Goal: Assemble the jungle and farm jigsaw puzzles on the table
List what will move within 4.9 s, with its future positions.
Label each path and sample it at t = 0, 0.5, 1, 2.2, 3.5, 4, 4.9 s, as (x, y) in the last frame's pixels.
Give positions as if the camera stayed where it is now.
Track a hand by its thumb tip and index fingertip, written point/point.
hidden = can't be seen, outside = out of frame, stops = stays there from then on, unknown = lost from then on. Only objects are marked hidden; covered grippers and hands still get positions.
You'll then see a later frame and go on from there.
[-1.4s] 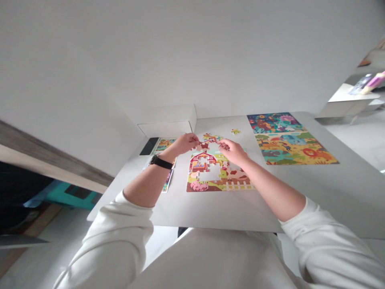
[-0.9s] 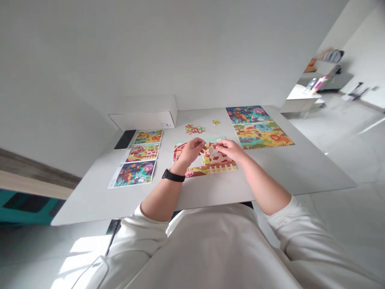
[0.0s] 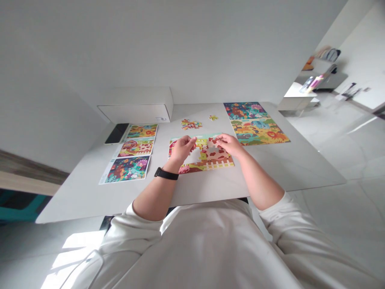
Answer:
red and pink cow-pattern puzzle piece: (194, 147) (202, 145) (204, 151) stops
left hand: (196, 137)/(193, 146) (200, 148)/(201, 144) (202, 155)/(207, 148) (205, 157)/(208, 150) (198, 141)/(199, 140) (174, 132)/(178, 131) (181, 136)/(183, 133)
right hand: (215, 142)/(215, 141) (216, 143)/(217, 142) (215, 144)/(216, 144) (216, 147)/(216, 146) (217, 146)/(220, 146) (217, 144)/(220, 144) (212, 124)/(216, 118)

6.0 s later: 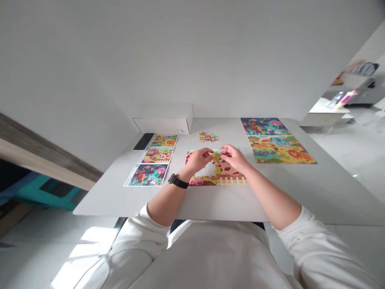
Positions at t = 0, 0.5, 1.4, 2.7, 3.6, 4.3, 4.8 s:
yellow-green puzzle piece: (217, 157) (216, 155) (213, 152) (224, 155) (226, 157) (227, 157) (223, 158)
left hand: (213, 156)/(213, 155) (210, 157)/(208, 157) (210, 157)/(208, 154) (217, 156)/(220, 153) (221, 163)/(227, 161) (222, 163)/(228, 161) (223, 165)/(228, 162)
right hand: (221, 156)/(219, 150) (227, 146)/(226, 149) (235, 144)/(234, 145) (232, 157)/(228, 155) (233, 157)/(228, 156) stops

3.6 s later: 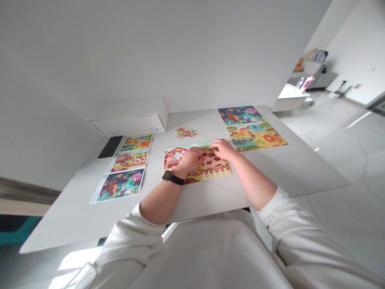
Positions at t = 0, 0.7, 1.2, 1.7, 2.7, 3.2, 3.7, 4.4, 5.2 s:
yellow and red puzzle piece: hidden hidden hidden hidden (181, 131) (181, 131) (180, 130) (194, 155) (191, 159)
left hand: (202, 157)/(209, 154) (204, 158)/(209, 154) (205, 160)/(210, 155) (206, 158)/(210, 157) (165, 141)/(166, 148) (165, 142)/(165, 140) (168, 139)/(166, 149) (175, 148)/(174, 160) (189, 159)/(184, 162)
right hand: (214, 150)/(209, 150) (217, 149)/(210, 150) (217, 151)/(209, 153) (217, 150)/(210, 152) (195, 130)/(192, 130) (182, 136)/(182, 132) (181, 128)/(185, 128) (198, 151)/(202, 151) (195, 156)/(199, 154)

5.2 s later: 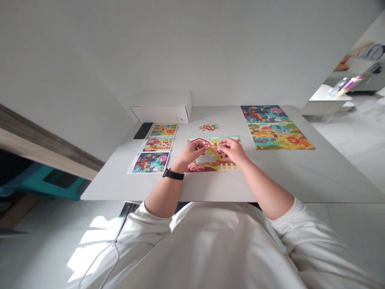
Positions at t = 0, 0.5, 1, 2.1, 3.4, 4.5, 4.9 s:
yellow and red puzzle piece: (212, 149) (208, 149) (208, 151) (198, 155) stops
left hand: (210, 148)/(205, 151) (207, 148)/(202, 152) (205, 149)/(202, 152) (194, 148)/(193, 146) (195, 157)/(196, 149) (200, 160)/(197, 148) (196, 152)/(196, 145)
right hand: (216, 146)/(219, 145) (218, 147)/(216, 144) (217, 153)/(212, 149) (206, 160)/(202, 159) (205, 161)/(201, 162) (206, 163)/(203, 163) (208, 161)/(203, 161)

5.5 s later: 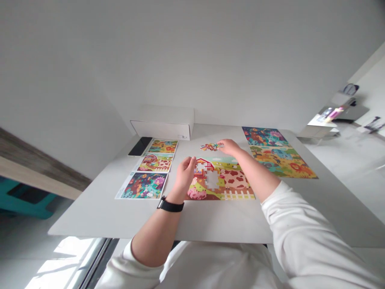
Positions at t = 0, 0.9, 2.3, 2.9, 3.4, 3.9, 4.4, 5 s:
red and orange barn puzzle piece: (213, 147) (216, 150) (196, 156) (211, 170) stops
left hand: (195, 157)/(195, 167) (188, 155)/(188, 162) (194, 159)/(187, 156) (209, 170)/(204, 166) (199, 171)/(204, 168) (201, 178)/(209, 177) stops
right hand: (217, 148)/(216, 145) (216, 148)/(221, 147) (225, 166)/(224, 164) (220, 175)/(216, 171) (219, 177)/(214, 174) stops

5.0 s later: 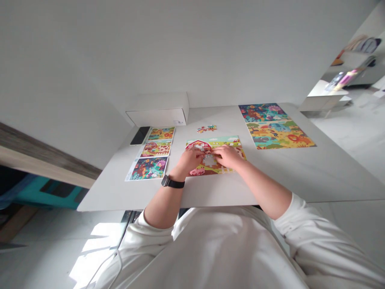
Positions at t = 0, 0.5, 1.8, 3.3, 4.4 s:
teal and orange puzzle piece: (212, 128) (212, 128) (212, 128) (213, 126) (217, 143)
left hand: (201, 157)/(207, 157) (212, 163)/(217, 156) (207, 150)/(208, 151) (193, 137)/(193, 146) (195, 138)/(193, 140)
right hand: (215, 157)/(209, 155) (222, 153)/(215, 154) (221, 154)/(216, 153) (216, 128)/(216, 126) (221, 144)/(222, 140)

